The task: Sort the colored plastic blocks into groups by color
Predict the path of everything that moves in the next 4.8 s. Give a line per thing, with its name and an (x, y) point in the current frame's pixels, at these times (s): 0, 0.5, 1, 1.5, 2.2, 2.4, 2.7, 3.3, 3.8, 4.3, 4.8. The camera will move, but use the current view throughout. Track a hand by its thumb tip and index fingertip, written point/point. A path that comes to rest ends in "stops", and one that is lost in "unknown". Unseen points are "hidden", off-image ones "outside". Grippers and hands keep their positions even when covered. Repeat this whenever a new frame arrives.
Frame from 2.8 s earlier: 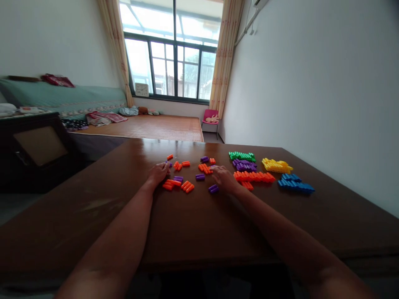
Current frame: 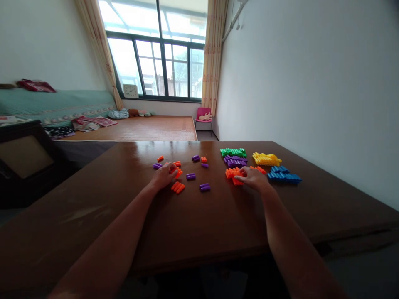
orange ribbed block: (178, 174) (177, 170) (193, 174) (248, 178) (244, 181) (244, 181) (244, 181) hidden hidden hidden hidden
wide orange ribbed block: (178, 188) (178, 188) (178, 188) (178, 188) (178, 188) (177, 188) (187, 186) (247, 177) (243, 181) stops
orange ribbed block: (161, 185) (161, 185) (161, 185) (161, 185) (161, 185) (161, 185) (161, 185) (161, 185) (161, 185) (170, 183) (190, 169)
orange ribbed block: (151, 190) (151, 190) (151, 190) (151, 190) (151, 190) (151, 190) (151, 190) (151, 190) (151, 190) (151, 190) (168, 171)
left hand: (178, 171)/(175, 171) (180, 171)/(176, 170) (189, 179)/(187, 175) (166, 163)/(164, 165) (159, 166)/(159, 167) (159, 165)/(159, 167) (161, 166)/(160, 167) (162, 166)/(161, 167) (164, 160)/(166, 159) (162, 163)/(164, 165) (178, 173)/(177, 174)
right hand: (236, 176)/(241, 172) (234, 179)/(241, 176) (198, 174)/(196, 170) (249, 176)/(253, 179) (183, 189)/(176, 184) (180, 189)/(175, 184) (190, 186)/(189, 182) (247, 175)/(248, 176) (243, 170)/(242, 167) (175, 184)/(173, 180) (194, 172)/(193, 169)

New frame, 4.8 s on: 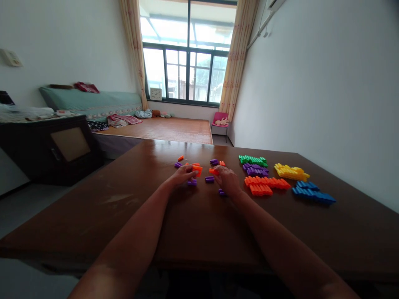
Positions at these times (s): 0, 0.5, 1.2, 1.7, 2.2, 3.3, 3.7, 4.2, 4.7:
orange ribbed block: (213, 171) (210, 175) (278, 188) hidden hidden hidden hidden hidden hidden
orange ribbed block: (193, 170) (210, 187) (210, 187) (210, 187) (210, 187) (210, 187) (210, 187) (211, 186) (283, 189)
orange ribbed block: (188, 167) (188, 167) (188, 167) (188, 167) (194, 172) (277, 188) hidden hidden hidden
left hand: (200, 173)/(198, 174) (207, 180)/(206, 175) (191, 165)/(190, 165) (186, 171)/(187, 164) (189, 174)/(191, 174) stops
right hand: (215, 174)/(213, 172) (211, 176)/(211, 171) (277, 188)/(280, 193) (216, 176)/(214, 173) (195, 169)/(193, 168) (274, 191)/(271, 183) (272, 184)/(267, 177) (212, 188)/(210, 182) (281, 191)/(284, 189)

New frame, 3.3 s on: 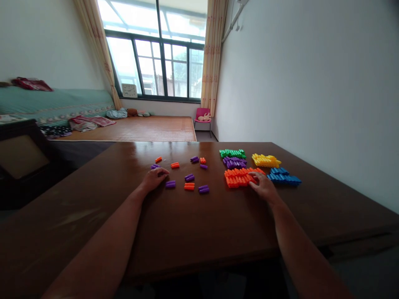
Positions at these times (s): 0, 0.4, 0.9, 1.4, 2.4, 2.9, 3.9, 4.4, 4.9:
orange ribbed block: (190, 187) (190, 187) (190, 186) (259, 178) hidden hidden hidden hidden hidden
small orange block: (203, 160) (203, 160) (203, 160) (203, 160) (203, 161) (211, 161) hidden hidden hidden
small orange block: (175, 165) (175, 165) (175, 165) (175, 165) (175, 165) (175, 165) (175, 165) (174, 166) (210, 165)
right hand: (251, 181)/(248, 174) (248, 176)/(244, 169) (191, 188)/(189, 182) (257, 180)/(260, 178) (201, 161)/(203, 159) (214, 164)/(213, 158) (243, 168)/(242, 165) (177, 167)/(173, 164) (212, 168)/(213, 164)

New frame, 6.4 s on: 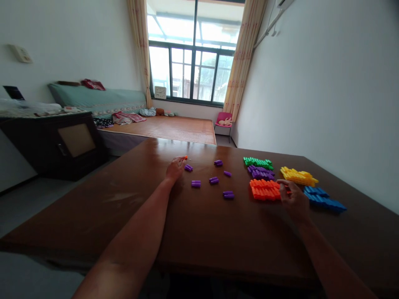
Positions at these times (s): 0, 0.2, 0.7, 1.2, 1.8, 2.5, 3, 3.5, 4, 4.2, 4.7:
small orange block: (185, 158) (185, 158) (196, 159) (224, 171) (294, 182) hidden hidden hidden hidden hidden hidden
purple block: (228, 195) (228, 195) (228, 195) (228, 195) (228, 195) (228, 195) (224, 193) (267, 171) hidden hidden hidden
purple block: (214, 180) (214, 180) (214, 180) (214, 180) (214, 180) (214, 180) (214, 180) (214, 180) (214, 180) (216, 183) (237, 165)
left hand: (184, 163)/(185, 159) (180, 161)/(178, 159) (198, 162)/(199, 162) (221, 175)/(224, 176) (246, 180)/(250, 181) (209, 174)/(208, 173) (207, 175)/(208, 175) (208, 175)/(208, 175) (212, 180)/(214, 179) stops
right hand: (281, 186)/(277, 182) (282, 187)/(278, 183) (285, 189)/(281, 185) (283, 189)/(278, 184) (292, 185)/(292, 182) (288, 186)/(285, 183) (227, 197)/(223, 192) (265, 167)/(268, 168) (233, 176)/(229, 173) (221, 185)/(215, 181) (241, 171)/(241, 167)

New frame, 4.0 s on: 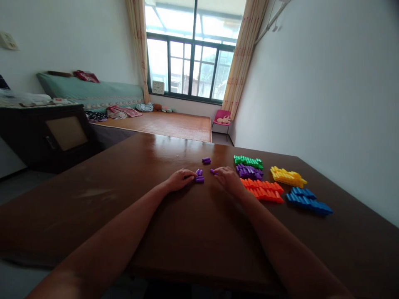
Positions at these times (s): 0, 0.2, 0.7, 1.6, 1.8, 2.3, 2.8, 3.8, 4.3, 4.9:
purple block: (199, 180) (201, 181) (224, 164) hidden hidden hidden hidden hidden hidden hidden
purple block: (199, 173) (199, 173) (199, 173) (199, 173) (198, 172) (232, 159) (262, 175) hidden hidden hidden
thin purple block: (213, 171) (213, 171) (213, 171) (213, 171) (213, 171) (213, 171) (213, 171) (238, 164) (264, 170) hidden
left hand: (195, 178)/(198, 177) (196, 181)/(200, 181) (194, 179)/(197, 179) (192, 178)/(196, 178) (190, 177)/(194, 177) (190, 175)/(192, 176) (191, 175)/(192, 175) (190, 176)/(192, 176) (191, 175)/(192, 176) (188, 174)/(190, 174)
right hand: (218, 175)/(215, 172) (204, 184)/(199, 179) (227, 170)/(228, 166) (238, 165)/(236, 164) (203, 172)/(200, 169) (230, 162)/(228, 157) (260, 175)/(262, 175) (236, 163)/(235, 162) (261, 167)/(263, 170) (208, 163)/(203, 158)

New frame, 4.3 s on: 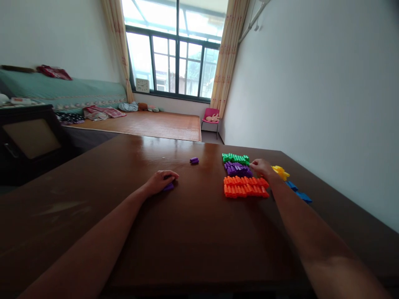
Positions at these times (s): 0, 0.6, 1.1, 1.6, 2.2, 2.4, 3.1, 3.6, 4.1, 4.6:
purple block: (194, 161) (193, 161) (218, 159) (248, 165) hidden hidden hidden hidden hidden hidden
purple block: (169, 187) (169, 187) (169, 187) (169, 187) (169, 187) (168, 188) (244, 166) hidden hidden hidden
left hand: (177, 178)/(179, 178) (174, 177)/(177, 177) (176, 177)/(178, 176) (176, 176)/(177, 176) (165, 166)/(167, 167) (164, 167)/(166, 167) (167, 168)/(169, 168) (173, 176)/(175, 172) (197, 181)/(199, 174) (201, 178)/(205, 176)
right hand: (248, 164)/(250, 167) (197, 163)/(192, 159) (217, 159)/(220, 159) (245, 164)/(249, 166) (182, 181)/(180, 177) (169, 193)/(164, 189) (242, 165)/(247, 167) (189, 205)/(186, 195) (199, 200)/(195, 191) (201, 196)/(195, 191)

